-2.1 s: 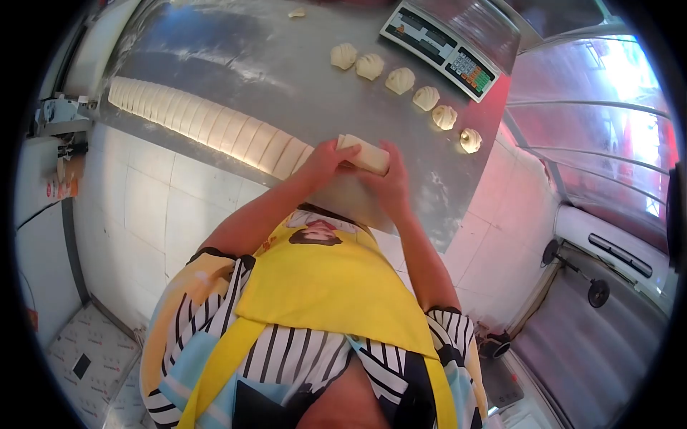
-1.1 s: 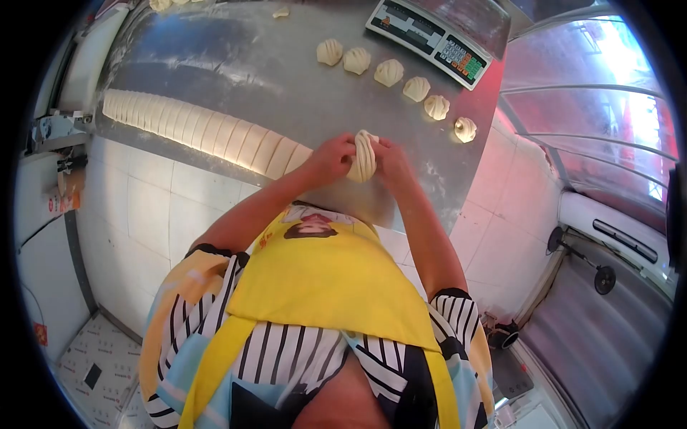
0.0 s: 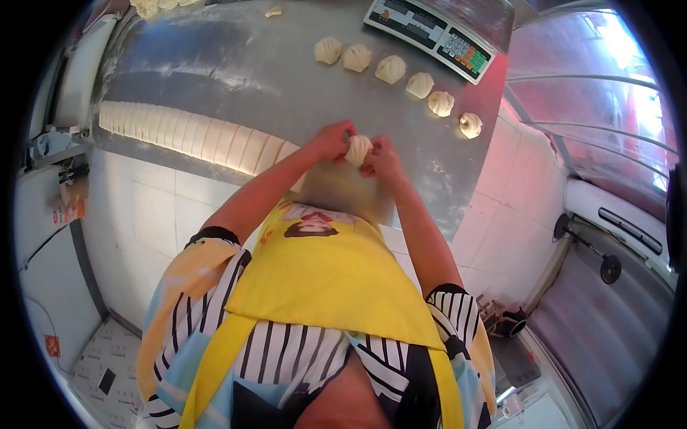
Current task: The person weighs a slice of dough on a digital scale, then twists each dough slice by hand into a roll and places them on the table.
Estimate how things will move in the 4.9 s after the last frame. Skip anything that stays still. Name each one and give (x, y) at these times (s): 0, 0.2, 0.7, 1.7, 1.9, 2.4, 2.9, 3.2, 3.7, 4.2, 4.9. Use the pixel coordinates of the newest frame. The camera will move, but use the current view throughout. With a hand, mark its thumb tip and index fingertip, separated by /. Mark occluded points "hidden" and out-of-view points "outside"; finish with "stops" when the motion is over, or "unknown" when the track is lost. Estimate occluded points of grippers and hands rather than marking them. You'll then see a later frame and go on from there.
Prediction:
dough slice twisted into a roll: (359, 150) (357, 151) (424, 159) (456, 155) stops
dough slice twisted into a roll: hidden hidden (299, 170) (299, 170) (312, 167) (352, 149) (356, 150) (357, 150) (360, 151) (370, 161) (363, 162)
left hand: (352, 148)/(352, 139) (343, 147)/(347, 136) (415, 161)/(419, 151) (287, 140)/(288, 129) (308, 154)/(311, 153) (340, 157)/(337, 136) (352, 141)/(352, 141) (351, 137)/(356, 147) (359, 143)/(362, 135) (364, 159)/(368, 149) (358, 160)/(355, 148)
right hand: (365, 155)/(369, 149) (364, 149)/(370, 143) (434, 164)/(435, 155) (305, 177)/(303, 146) (317, 173)/(316, 143) (356, 158)/(361, 144) (367, 151)/(362, 151) (361, 168)/(368, 151) (366, 183)/(363, 157) (381, 145)/(373, 146) (371, 168)/(374, 164)

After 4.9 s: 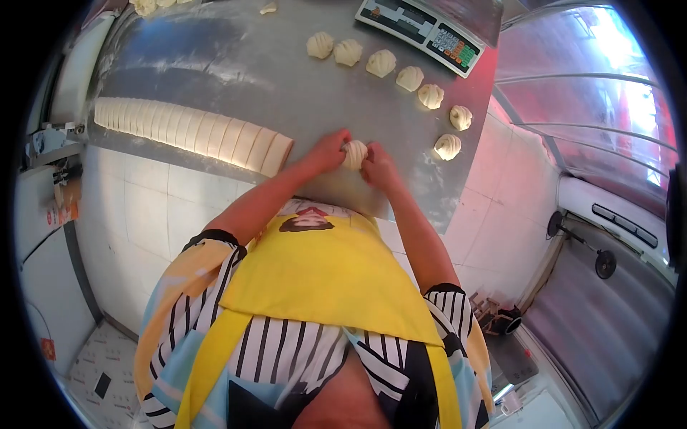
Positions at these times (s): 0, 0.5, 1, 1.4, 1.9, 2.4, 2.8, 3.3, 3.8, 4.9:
dough slice twisted into a roll: (354, 154) (352, 153) (428, 130) stops
dough slice twisted into a roll: (276, 156) (276, 156) (276, 156) (276, 156) (276, 156) (283, 165) (334, 134) (317, 168) (277, 124) (339, 137)
left hand: (349, 151)/(347, 140) (343, 151)/(342, 144) (417, 124)/(419, 120) (343, 122)/(346, 112) (265, 117)/(268, 105) (268, 135)/(279, 136) (324, 134)/(334, 129) (322, 143)/(332, 166) (264, 111)/(277, 108) (326, 134)/(328, 126)
right hand: (362, 159)/(365, 155) (367, 153)/(367, 144) (445, 178)/(446, 171) (462, 129)/(479, 119) (427, 111)/(439, 93) (283, 166)/(285, 150) (334, 143)/(336, 129) (339, 157)/(330, 144) (294, 98)/(299, 79) (342, 153)/(335, 137)

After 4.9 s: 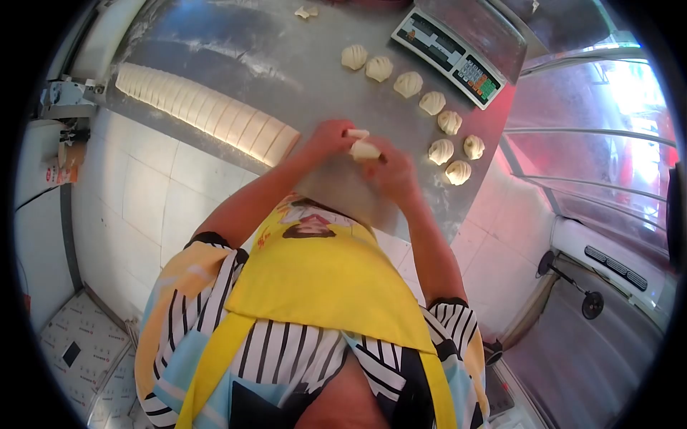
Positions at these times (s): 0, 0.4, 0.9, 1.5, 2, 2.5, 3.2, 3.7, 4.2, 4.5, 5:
dough slice twisted into a roll: (363, 146) (372, 157) (365, 153) (362, 156) (391, 144) (423, 132) stops
dough slice twisted into a roll: (281, 146) (281, 146) (281, 146) (281, 146) (281, 146) (281, 146) (314, 112) (320, 118) (335, 130) (356, 139) (351, 138)
left hand: (350, 142)/(352, 134) (363, 155)/(365, 146) (359, 148)/(359, 141) (355, 152)/(355, 145) (382, 141)/(379, 139) (330, 101)/(329, 79) (291, 91)/(303, 108) (313, 106)/(317, 116) (329, 119)/(336, 118) (340, 147)/(347, 144) (345, 134)/(350, 130)
right hand: (367, 160)/(362, 144) (380, 140)/(375, 140) (372, 155)/(370, 154) (372, 160)/(376, 154) (410, 163)/(412, 155) (349, 148)/(356, 139) (313, 117)/(320, 108) (312, 126)/(320, 109) (332, 152)/(333, 130) (362, 123)/(361, 122) (361, 126)/(351, 133)

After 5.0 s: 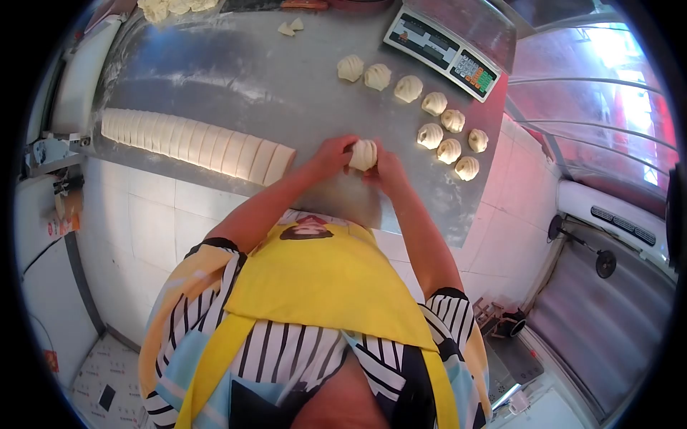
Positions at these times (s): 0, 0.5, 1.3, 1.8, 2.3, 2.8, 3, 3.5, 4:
dough slice twisted into a roll: (363, 154) (349, 161) (354, 152) (403, 123) stops
dough slice twisted into a roll: (279, 166) (279, 166) (279, 166) (279, 166) (279, 166) (318, 132) (317, 143) (301, 171) (277, 187)
left hand: (358, 153)/(361, 149) (343, 159)/(346, 152) (345, 149)/(349, 142) (360, 102)/(363, 84) (248, 140)/(250, 129) (302, 140)/(316, 129) (306, 134)/(325, 137) (289, 143)/(314, 170) (276, 166)/(281, 187)
right hand: (372, 144)/(362, 151) (358, 163)/(361, 154) (364, 157)/(365, 149) (394, 185)/(394, 182) (281, 167)/(288, 145) (309, 151)/(319, 130) (343, 158)/(351, 128) (319, 163)/(310, 146) (297, 171)/(290, 166)

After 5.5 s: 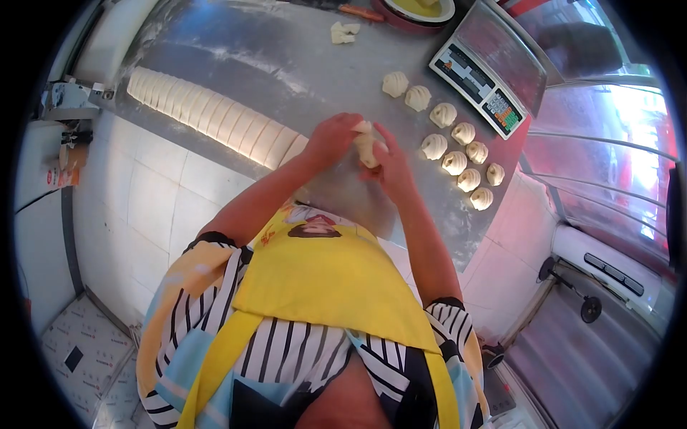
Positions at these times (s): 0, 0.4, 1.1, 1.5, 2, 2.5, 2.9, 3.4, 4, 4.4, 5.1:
dough slice twisted into a roll: (365, 144) (382, 144) (366, 152) (362, 156) (362, 157) (414, 128) stops
dough slice twisted into a roll: (294, 150) (294, 150) (294, 150) (294, 150) (294, 150) (294, 150) (294, 150) (326, 137) (343, 158) (301, 179) (329, 111)
left hand: (360, 131)/(359, 119) (369, 156)/(372, 149) (358, 149)/(359, 145) (354, 156)/(354, 148) (352, 153)/(352, 146) (407, 127)/(407, 120) (288, 95)/(289, 87) (296, 113)/(322, 126) (349, 139)/(359, 147) (318, 161)/(323, 174) (323, 100)/(327, 103)
right hand: (369, 150)/(370, 132) (386, 135)/(389, 127) (375, 150)/(371, 153) (371, 158)/(377, 153) (372, 160)/(377, 152) (429, 171)/(430, 166) (304, 147)/(316, 132) (339, 143)/(345, 133) (365, 163)/(368, 140) (329, 172)/(321, 159) (336, 130)/(342, 106)

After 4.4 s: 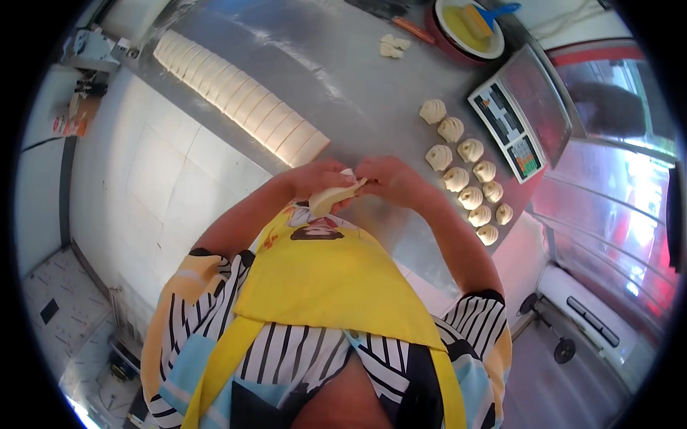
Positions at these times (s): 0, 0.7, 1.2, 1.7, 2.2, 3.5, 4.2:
dough slice twisted into a roll: (335, 195) (375, 133) (394, 154) (400, 176) (397, 172) (423, 143) (416, 130)
left hand: (355, 181)/(356, 194) (370, 119)/(371, 121) (387, 144)/(390, 134) (391, 176)/(393, 169) (391, 170)/(392, 165) (410, 140)/(412, 135) (323, 117)/(329, 114)
right hand: (363, 194)/(357, 179) (378, 153)/(389, 130) (392, 185)/(400, 161) (408, 161)/(404, 160) (408, 169)/(397, 172) (423, 185)/(426, 179) (307, 153)/(318, 137)

